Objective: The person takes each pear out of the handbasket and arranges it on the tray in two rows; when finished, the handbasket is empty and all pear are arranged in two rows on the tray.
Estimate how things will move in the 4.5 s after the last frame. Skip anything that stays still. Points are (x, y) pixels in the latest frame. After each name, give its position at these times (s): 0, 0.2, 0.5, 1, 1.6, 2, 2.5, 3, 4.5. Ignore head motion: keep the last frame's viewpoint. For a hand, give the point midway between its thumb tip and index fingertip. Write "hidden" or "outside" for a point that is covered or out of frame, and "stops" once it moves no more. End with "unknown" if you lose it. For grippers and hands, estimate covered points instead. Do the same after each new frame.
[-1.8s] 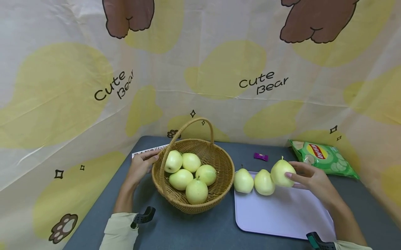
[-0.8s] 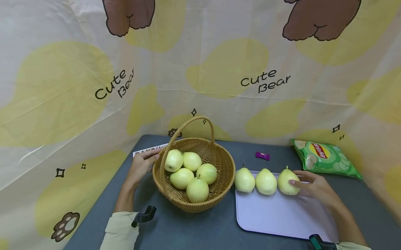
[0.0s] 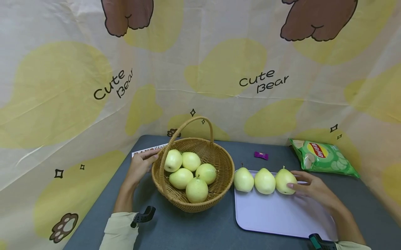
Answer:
right hand: (287, 179) (288, 179) (289, 179) (289, 179) (289, 179) (293, 175) (288, 168) (274, 165) (209, 148)

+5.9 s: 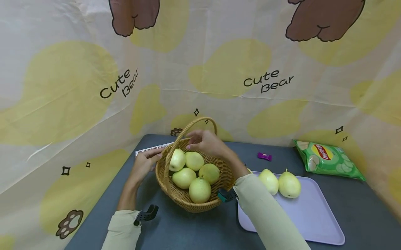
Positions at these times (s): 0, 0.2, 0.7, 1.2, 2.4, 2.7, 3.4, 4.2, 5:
pale yellow-green pear: (177, 160) (177, 160) (177, 160) (176, 160) (176, 161) (178, 157) (192, 156) (225, 160) (271, 167)
right hand: (183, 143) (183, 145) (178, 151) (174, 156) (172, 161) (172, 158) (188, 154) (224, 158) (272, 165)

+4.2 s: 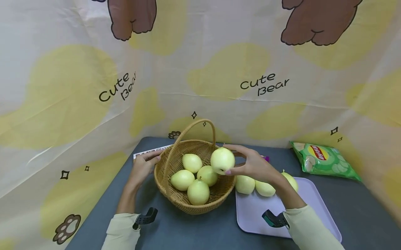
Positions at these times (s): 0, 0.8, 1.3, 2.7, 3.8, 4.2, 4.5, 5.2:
pale yellow-green pear: (222, 161) (267, 168) (290, 176) (312, 191) (309, 189) stops
right hand: (222, 159) (268, 166) (290, 174) (311, 188) (309, 186) (310, 186) (311, 185) (302, 174)

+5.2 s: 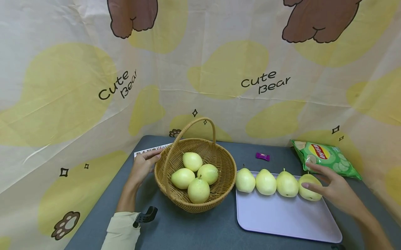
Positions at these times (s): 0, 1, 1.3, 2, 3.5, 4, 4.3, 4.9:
right hand: (303, 173) (252, 162) (239, 160) (214, 152) (188, 141) (187, 143) (188, 147) (189, 154)

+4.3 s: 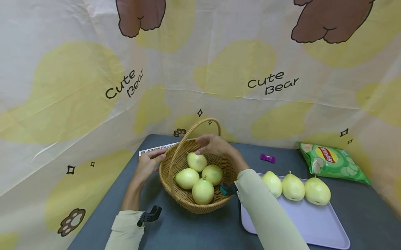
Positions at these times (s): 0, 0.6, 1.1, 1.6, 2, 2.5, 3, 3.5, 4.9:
pale yellow-green pear: (197, 162) (197, 162) (197, 162) (197, 162) (198, 161) (198, 159) (200, 156) (209, 157) (249, 170)
right hand: (193, 148) (194, 154) (194, 157) (194, 159) (193, 158) (193, 157) (195, 155) (206, 153) (249, 166)

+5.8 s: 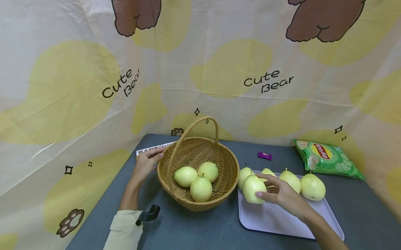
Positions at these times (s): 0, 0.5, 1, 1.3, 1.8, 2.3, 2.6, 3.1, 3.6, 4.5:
pale yellow-green pear: (254, 190) (255, 200) (254, 206) (253, 209) (253, 212) stops
right hand: (253, 183) (254, 194) (253, 199) (252, 202) (250, 206) (251, 206) (251, 206) (252, 204) (252, 194) (235, 178)

